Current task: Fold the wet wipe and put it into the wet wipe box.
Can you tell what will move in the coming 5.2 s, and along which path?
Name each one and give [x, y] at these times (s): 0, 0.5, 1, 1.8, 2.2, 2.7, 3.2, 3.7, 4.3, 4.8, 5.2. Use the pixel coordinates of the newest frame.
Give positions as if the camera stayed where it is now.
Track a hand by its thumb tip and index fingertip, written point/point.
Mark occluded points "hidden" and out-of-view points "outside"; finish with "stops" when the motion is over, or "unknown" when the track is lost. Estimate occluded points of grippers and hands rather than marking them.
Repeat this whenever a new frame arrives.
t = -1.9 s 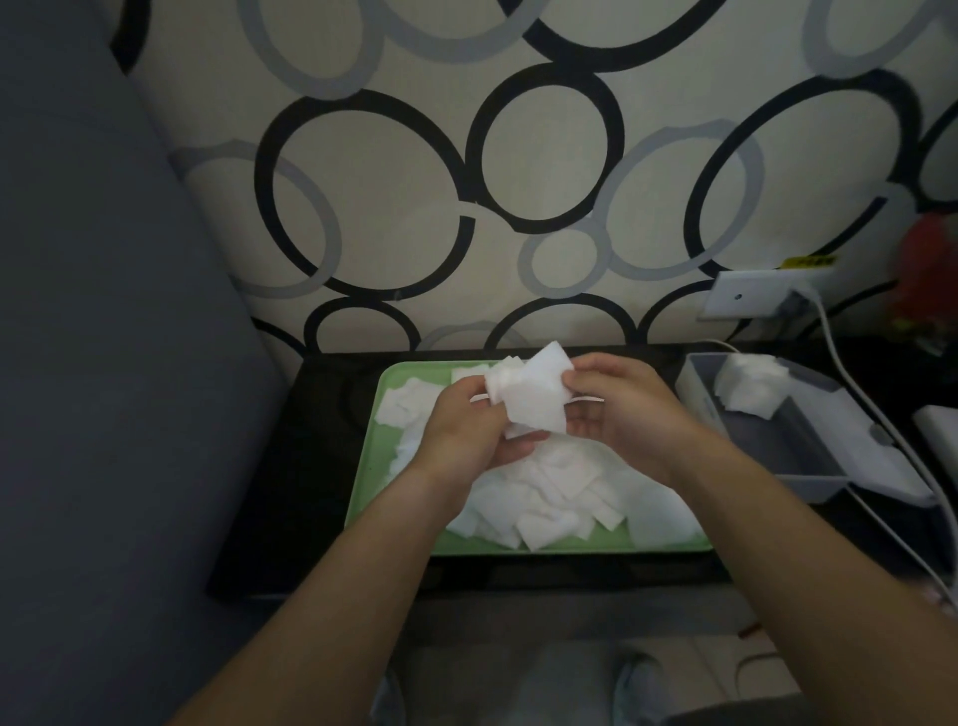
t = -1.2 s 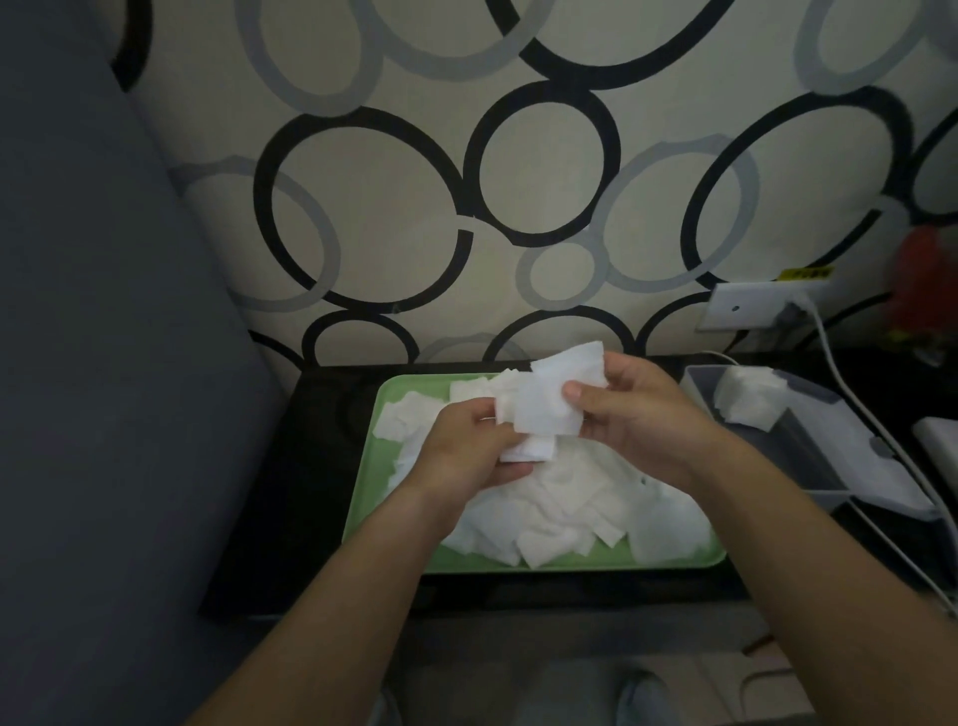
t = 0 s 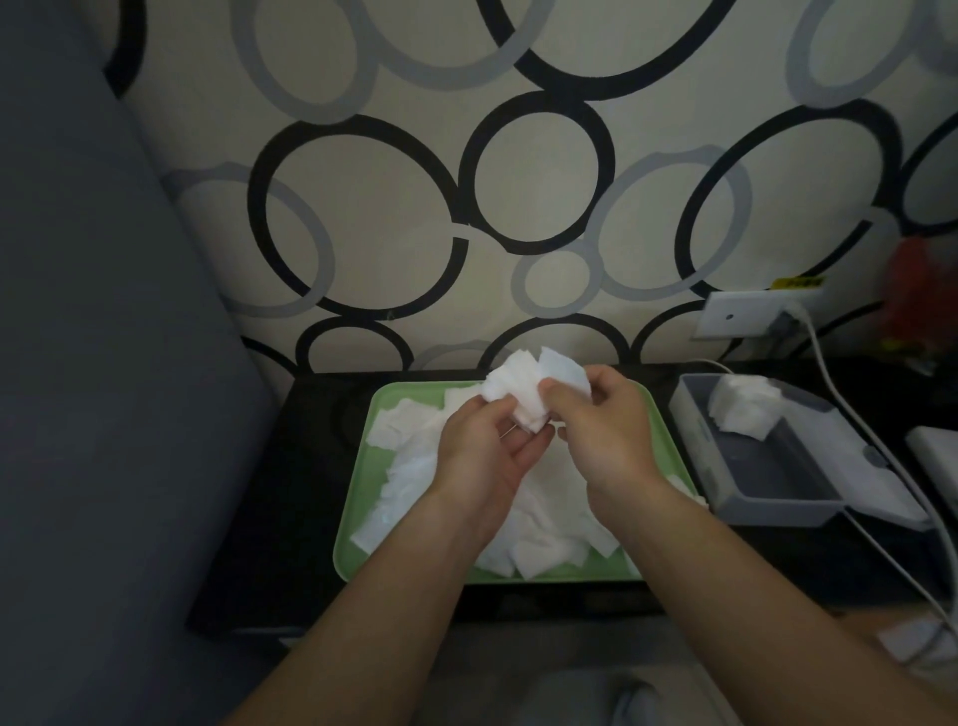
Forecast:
stack of white wet wipes: [530, 385] [519, 387] [501, 401] [561, 431] [611, 432] [766, 418] [746, 414] [750, 416] stops
left hand: [515, 404]/[531, 383] [509, 389]/[516, 381] [486, 399]/[493, 392] [551, 409]/[561, 407] [623, 446]/[628, 412] [714, 443]/[720, 426] [728, 448]/[738, 439] [672, 424]/[693, 424] [519, 434]/[537, 433] [499, 440]/[514, 437] [528, 455]/[515, 392]
right hand: [549, 381]/[554, 376] [538, 387]/[546, 382] [556, 377]/[554, 373] [562, 433]/[573, 386] [613, 434]/[617, 382] [790, 416]/[775, 392] [773, 407]/[752, 392] [737, 393]/[730, 381] [608, 459]/[606, 458] [568, 459]/[556, 458] [570, 432]/[569, 435]

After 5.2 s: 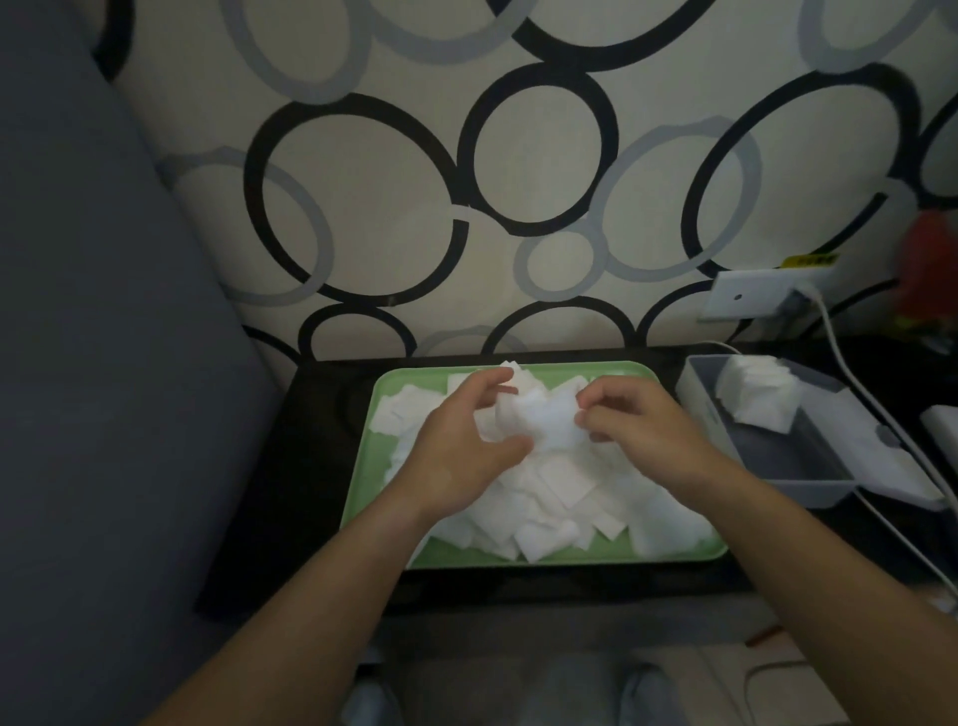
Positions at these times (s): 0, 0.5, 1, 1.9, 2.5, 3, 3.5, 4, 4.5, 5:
stack of white wet wipes: [551, 418] [515, 406] [495, 397] [496, 406] [492, 402] [484, 394] [487, 395] [496, 414] [505, 425] [497, 400]
left hand: [531, 438]/[517, 375] [490, 395]/[492, 375] [477, 393]/[475, 376] [492, 398]/[484, 376] [492, 396]/[477, 368] [445, 361]/[442, 357] [476, 381]/[458, 376] [499, 407]/[482, 359] [503, 411]/[498, 394] [479, 387]/[481, 377]
right hand: [574, 414]/[572, 417] [536, 403]/[525, 388] [527, 389]/[516, 380] [509, 425]/[502, 408] [516, 398]/[496, 404] [517, 408]/[520, 397] [506, 412]/[495, 401] [513, 422]/[496, 414] [529, 410]/[504, 417] [523, 393]/[511, 380]

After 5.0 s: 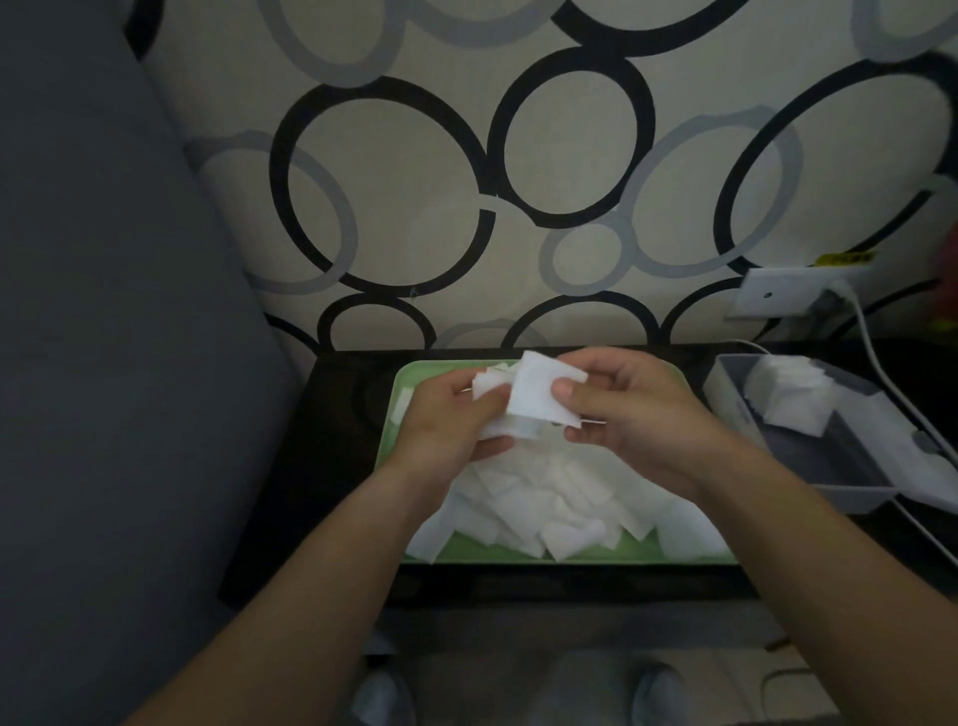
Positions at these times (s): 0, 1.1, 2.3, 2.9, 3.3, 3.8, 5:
stack of white wet wipes: [527, 395] [467, 396] [503, 413] [531, 434] [464, 387] [446, 391] [494, 422]
left hand: [508, 381]/[510, 371] [461, 397]/[459, 371] [512, 403]/[509, 387] [521, 405]/[550, 408] [463, 385]/[456, 362] [446, 388]/[444, 368] [500, 413]/[511, 403]
right hand: [555, 388]/[542, 374] [514, 489]/[519, 454] [557, 383]/[540, 381] [527, 398]/[525, 366] [542, 398]/[537, 405] [500, 469]/[491, 458] [525, 400]/[522, 396]

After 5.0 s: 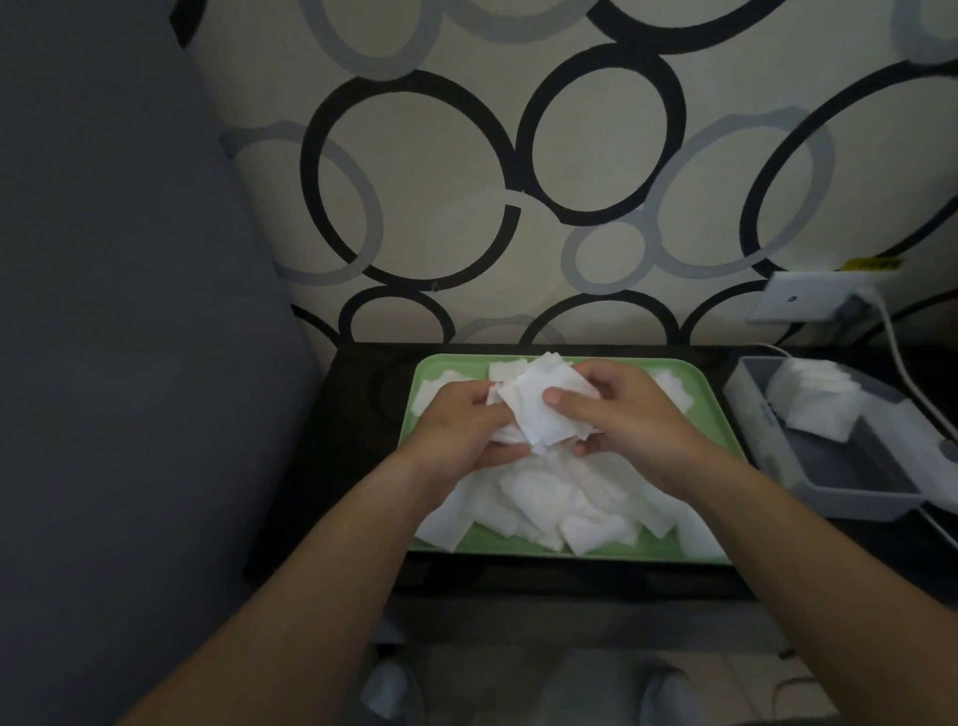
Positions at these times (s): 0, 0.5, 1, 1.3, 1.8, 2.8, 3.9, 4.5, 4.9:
stack of white wet wipes: [516, 415] [524, 426] [544, 423] [538, 415] [549, 423] [559, 421] [548, 393] [552, 385] [552, 382]
left hand: [524, 406]/[535, 397] [531, 414]/[543, 404] [533, 396]/[548, 404] [524, 420]/[537, 404] [523, 430]/[546, 411] [534, 424]/[556, 406] [522, 396]/[538, 379] [536, 396]/[554, 370] [531, 394]/[552, 368]
right hand: [550, 394]/[546, 389] [562, 422]/[554, 395] [556, 425]/[560, 400] [581, 380]/[572, 374] [564, 407]/[555, 402] [578, 376]/[563, 390] [591, 358]/[590, 366] [584, 356]/[593, 364] [582, 357]/[575, 366]

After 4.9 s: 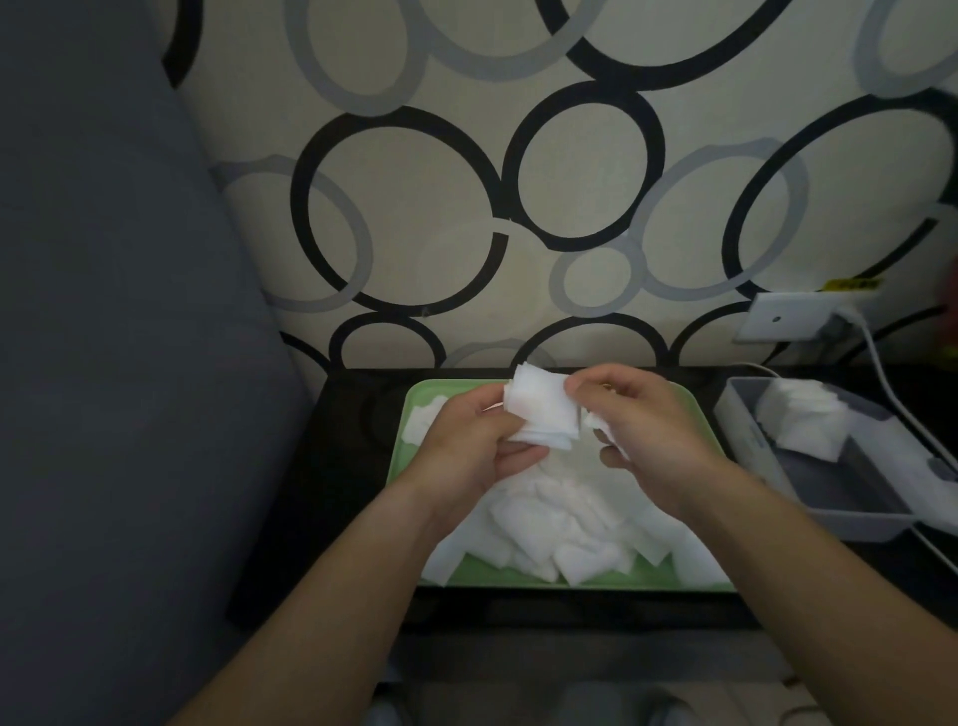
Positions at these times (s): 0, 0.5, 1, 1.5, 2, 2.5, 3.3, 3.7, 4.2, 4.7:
stack of white wet wipes: [542, 409] [527, 419] [564, 408] [651, 405] [831, 391] [804, 415] [814, 422] stops
stack of white wet wipes: hidden hidden hidden hidden hidden hidden hidden [707, 531] [724, 514] [682, 439]
left hand: [521, 421]/[542, 394] [519, 416]/[524, 408] [565, 404]/[567, 387] [649, 389]/[661, 386] [807, 412]/[787, 389] [796, 472]/[796, 443] [753, 429]/[747, 424] [619, 459]/[625, 450] [649, 459]/[650, 442] [680, 449]/[684, 445]
right hand: [570, 383]/[564, 393] [590, 374]/[572, 380] [580, 400]/[581, 369] [657, 403]/[681, 365] [840, 400]/[830, 383] [833, 437]/[807, 409] [831, 408]/[808, 385] [735, 504]/[708, 477] [744, 491]/[723, 475] [707, 433]/[709, 411]

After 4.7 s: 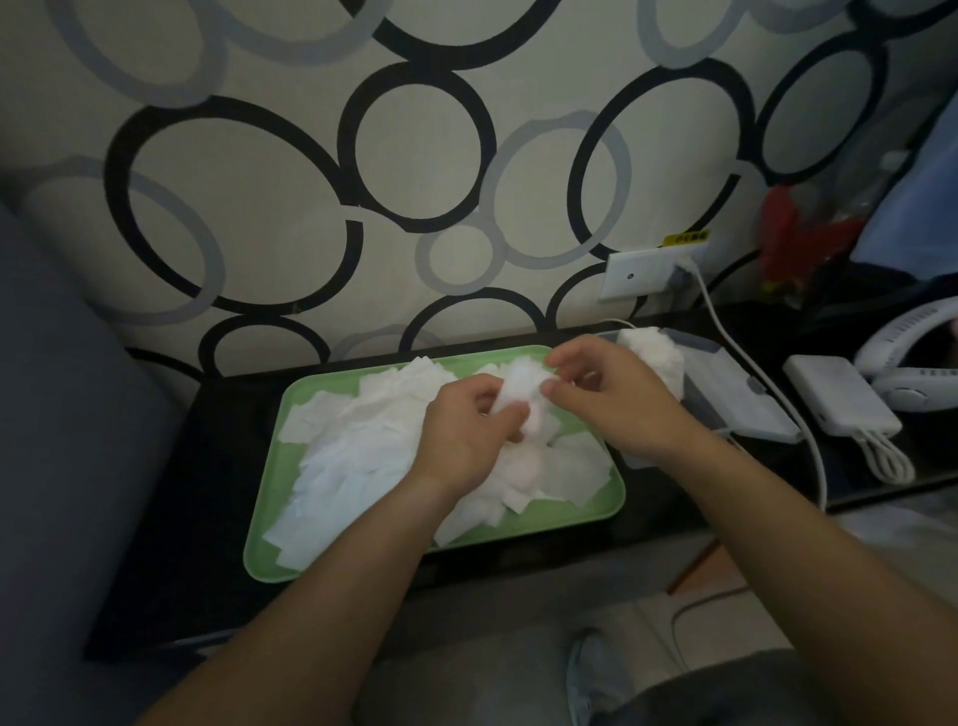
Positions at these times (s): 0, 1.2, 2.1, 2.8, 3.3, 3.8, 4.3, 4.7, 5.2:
stack of white wet wipes: [522, 395] [473, 410] [382, 397] [438, 430] [414, 395] [421, 389] [428, 386] [444, 386] [365, 381]
white wet wipe: hidden hidden [475, 431] [446, 428] hidden hidden hidden hidden hidden
white wet wipe: hidden hidden hidden hidden hidden hidden [471, 369] [453, 384] [366, 381]
left hand: [523, 405]/[526, 400] [472, 422]/[482, 411] [380, 404]/[381, 391] [432, 444]/[454, 420] [402, 397]/[410, 385] [410, 390]/[421, 380] [436, 393]/[437, 378] [439, 388]/[446, 374] [361, 382]/[355, 372]
right hand: [541, 386]/[544, 366] [479, 418]/[484, 381] [475, 432]/[473, 419] [442, 435]/[459, 392] [503, 408]/[503, 399] [472, 412]/[476, 404] [476, 366]/[471, 355] [453, 382]/[467, 368] [452, 408]/[467, 399]

